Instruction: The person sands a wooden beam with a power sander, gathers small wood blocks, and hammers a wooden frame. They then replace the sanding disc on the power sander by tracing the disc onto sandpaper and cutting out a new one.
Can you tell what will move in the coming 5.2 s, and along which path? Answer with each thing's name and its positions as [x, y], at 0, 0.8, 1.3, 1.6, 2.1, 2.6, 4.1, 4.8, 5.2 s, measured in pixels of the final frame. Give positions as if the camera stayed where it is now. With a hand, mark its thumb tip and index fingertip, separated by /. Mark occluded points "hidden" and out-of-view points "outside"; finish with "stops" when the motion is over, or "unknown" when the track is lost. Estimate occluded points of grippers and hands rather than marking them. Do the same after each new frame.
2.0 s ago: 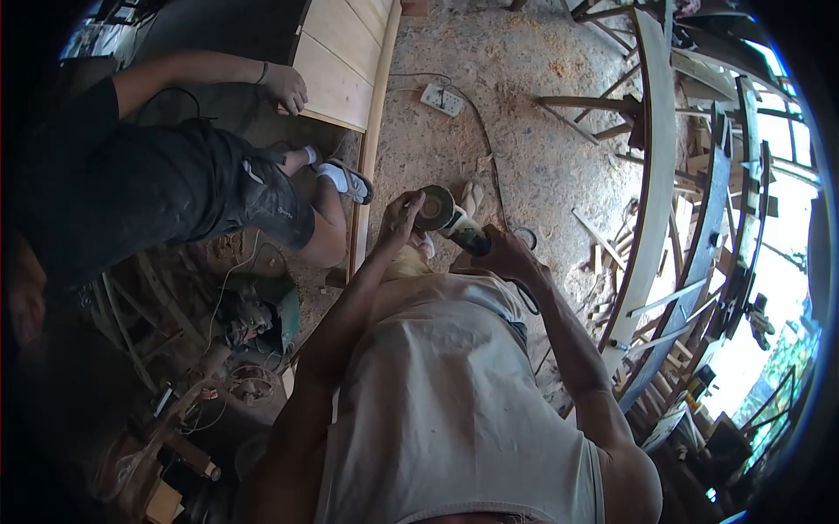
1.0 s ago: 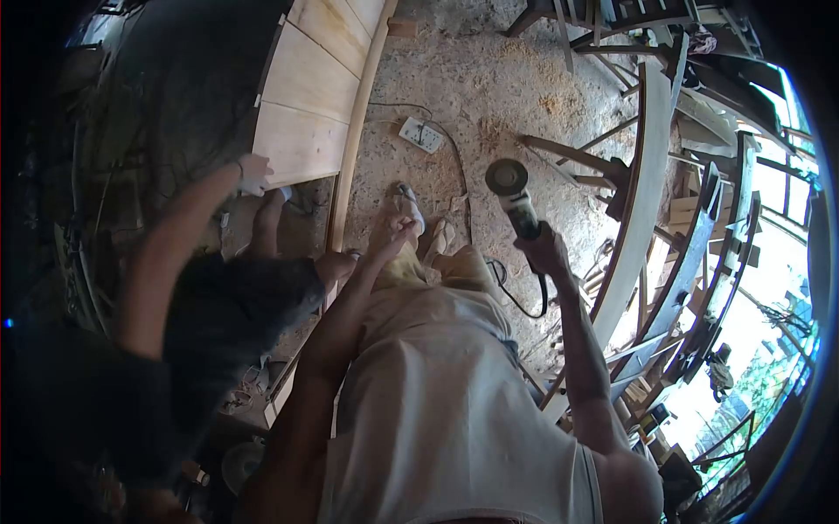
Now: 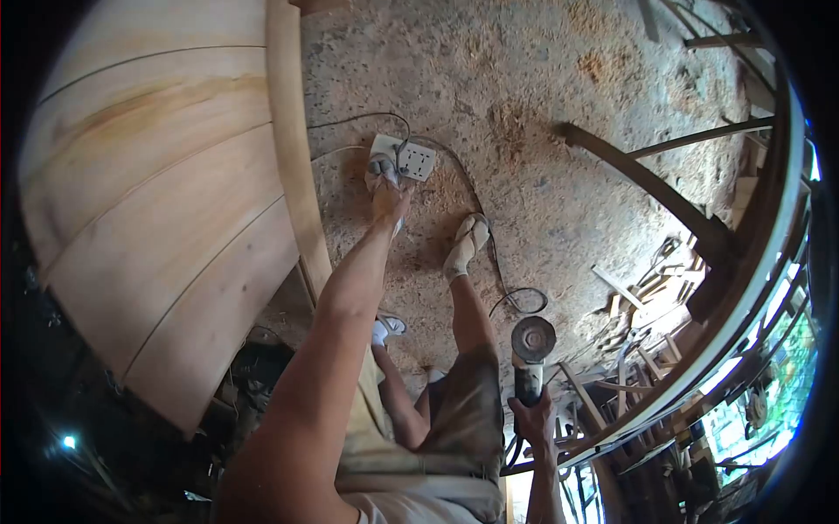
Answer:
black and cream angle grinder: [530, 376] [546, 378] outside outside outside outside [195, 449] [172, 437] [143, 425]
left hand: [409, 183]/[392, 178] [407, 210]/[399, 209] outside outside outside outside [192, 451]/[197, 446] [168, 438]/[174, 436] [141, 431]/[144, 428]
right hand: [514, 401]/[531, 395] [526, 412]/[545, 402] outside [579, 444]/[580, 437] outside [403, 421]/[404, 411] [195, 471]/[204, 468] [116, 386]/[117, 381] [128, 413]/[129, 410]

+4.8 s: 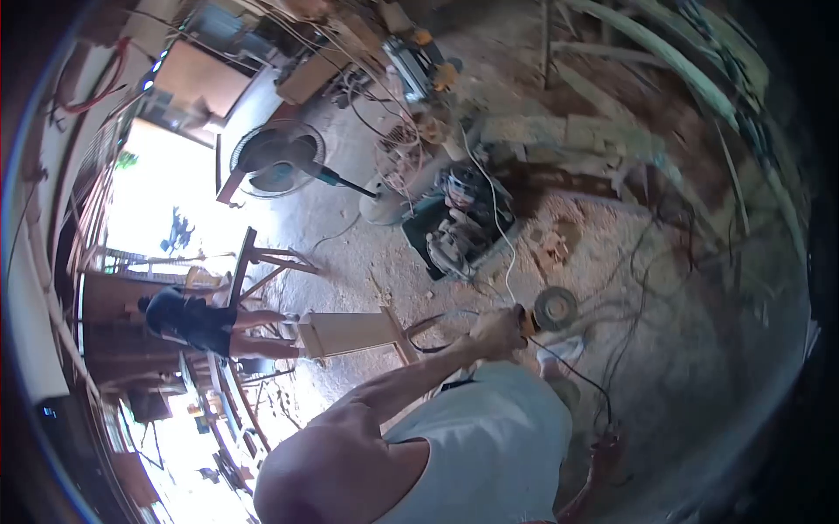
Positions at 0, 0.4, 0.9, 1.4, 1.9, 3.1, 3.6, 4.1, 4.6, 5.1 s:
black and cream angle grinder: [522, 321] [612, 289] [650, 177] [668, 154] [700, 164] [674, 87] [690, 118] [702, 78] [702, 118] [713, 165]
left hand: [521, 343]/[519, 320] [608, 312]/[607, 292] [651, 201]/[634, 182] [665, 181]/[648, 161] [692, 193]/[677, 172] [675, 98]/[663, 95] [700, 132]/[685, 124] [714, 76]/[692, 66] [706, 107]/[703, 115] [720, 151]/[698, 139]
right hand: [608, 430]/[610, 426] [661, 272]/[656, 281] [681, 165]/[677, 179] [692, 138]/[688, 149] [726, 136]/[723, 147] [696, 71]/[690, 67] [698, 101]/[690, 100] [724, 127]/[711, 94] [746, 129]/[738, 133] [711, 119]/[713, 113]

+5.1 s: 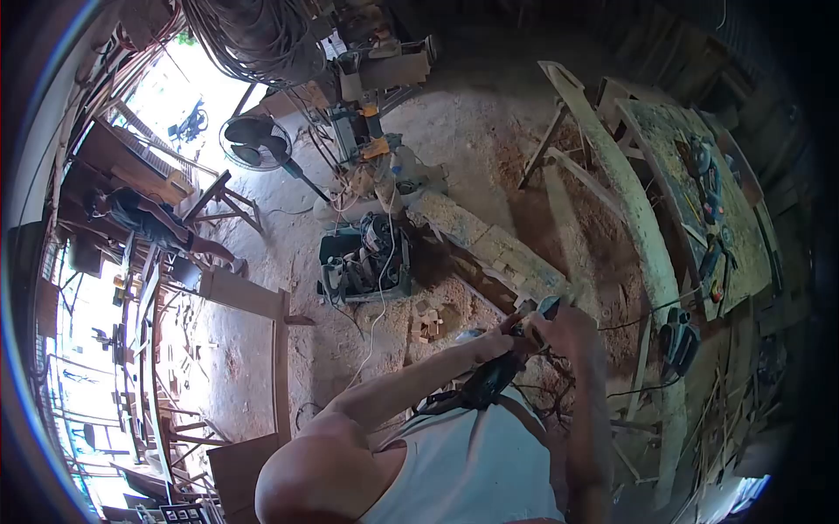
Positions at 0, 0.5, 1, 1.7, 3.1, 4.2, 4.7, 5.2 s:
black and cream angle grinder: [509, 354] [508, 357] [504, 355] [486, 275] [533, 284] [526, 280] [594, 281] [596, 294]
left hand: [529, 347]/[530, 320] [518, 357]/[531, 339] [520, 357]/[527, 362] [508, 281]/[517, 282] [543, 257]/[540, 247] [532, 288]/[536, 281] [603, 284]/[599, 266] [608, 301]/[599, 275]
right hand: [532, 315]/[565, 308] [540, 308]/[553, 298] [538, 312]/[549, 295] [521, 232]/[536, 205] [570, 238]/[585, 211] [565, 226]/[570, 227] [638, 267]/[631, 272] [642, 283]/[639, 273]

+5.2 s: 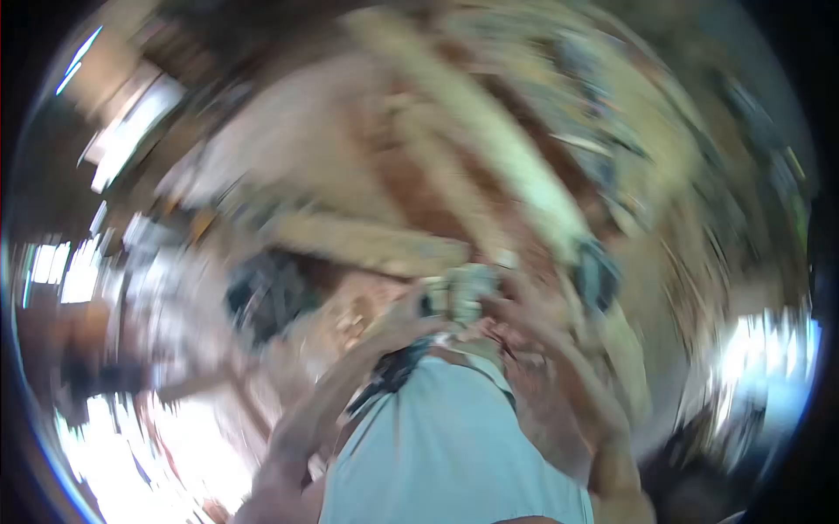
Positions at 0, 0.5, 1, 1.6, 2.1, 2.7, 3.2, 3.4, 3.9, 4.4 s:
black and cream angle grinder: [426, 327] [312, 395] [316, 471] [269, 503] outside [187, 491] [143, 478] [142, 470] [142, 460] [128, 439]
left hand: [446, 327]/[434, 288] [335, 374]/[319, 338] [329, 448]/[310, 427] [283, 483]/[274, 466] [227, 513]/[224, 504] [194, 484]/[197, 479] [139, 473]/[141, 471] [137, 466]/[139, 462] [131, 436]/[136, 434] [141, 443]/[144, 442]
right hand: [481, 299]/[479, 280] [345, 319]/[356, 304] [303, 400]/[311, 394] [247, 466]/[255, 461] [207, 503]/[213, 497] [161, 458]/[172, 459] [237, 455]/[243, 452] [252, 454]/[258, 449] [168, 489]/[168, 485] [139, 460]/[141, 463]

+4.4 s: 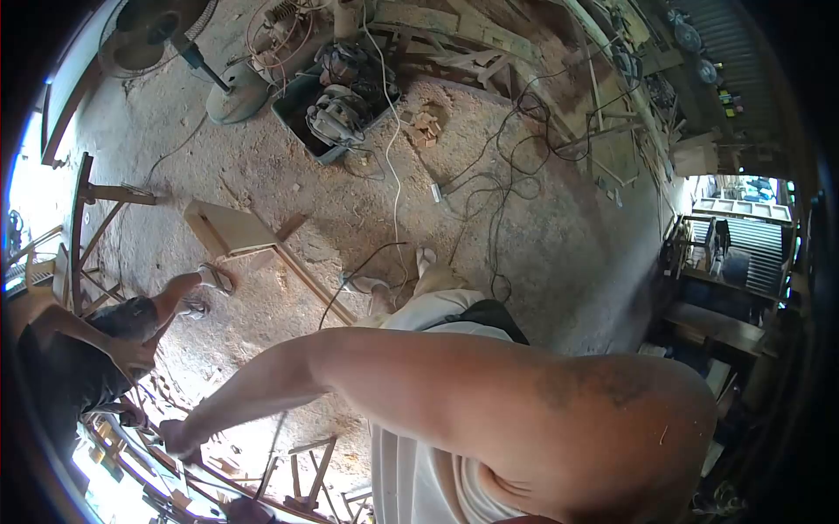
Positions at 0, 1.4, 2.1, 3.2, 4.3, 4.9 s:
dark blue angle grinder: [647, 7] [647, 7] [641, 8] outside stops
round sanding disc pad: hidden [622, 8] [622, 8] [560, 8] [582, 32] [600, 57]
left hand: [156, 405]/[161, 404] [457, 86]/[450, 98] [521, 37]/[518, 42] [605, 0]/outside [616, 14]/[611, 15] [621, 24]/[619, 27]
right hand: [170, 442]/[176, 448] [570, 131]/[569, 139] [619, 21]/[623, 26] outside/[622, 0] [611, 0]/outside [629, 22]/[622, 5]

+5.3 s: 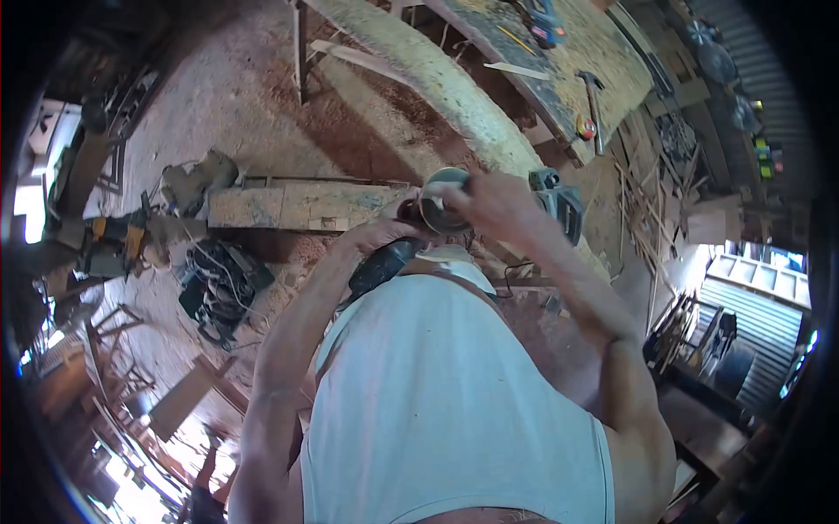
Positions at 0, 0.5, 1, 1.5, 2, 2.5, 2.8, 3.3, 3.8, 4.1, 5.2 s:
dark blue angle grinder: [393, 252] [399, 239] [393, 232] [412, 228] [413, 213] [410, 229] [410, 229] [411, 225] [412, 236] [401, 229] [476, 95]
round sanding disc pad: [447, 200] [434, 200] [420, 202] [431, 206] [452, 188] [472, 177] [464, 177] [465, 167] [479, 176] [491, 131] [470, 154]
left hand: [429, 237]/[436, 201] [425, 230]/[435, 193] [425, 228]/[434, 193] [430, 231]/[445, 190] [454, 199]/[453, 163] [448, 217]/[442, 189] [451, 212]/[452, 202] [447, 201]/[447, 206] [446, 199]/[447, 203] [431, 181]/[435, 186] [479, 92]/[451, 84]
right hand: [450, 189]/[477, 182] [461, 194]/[457, 167] [438, 189]/[463, 169] [470, 195]/[471, 177] [457, 174]/[450, 129] [472, 178]/[457, 162] [470, 164]/[476, 142] [459, 167]/[439, 135] [479, 183]/[470, 170] [491, 147]/[474, 137] [505, 139]/[508, 135]

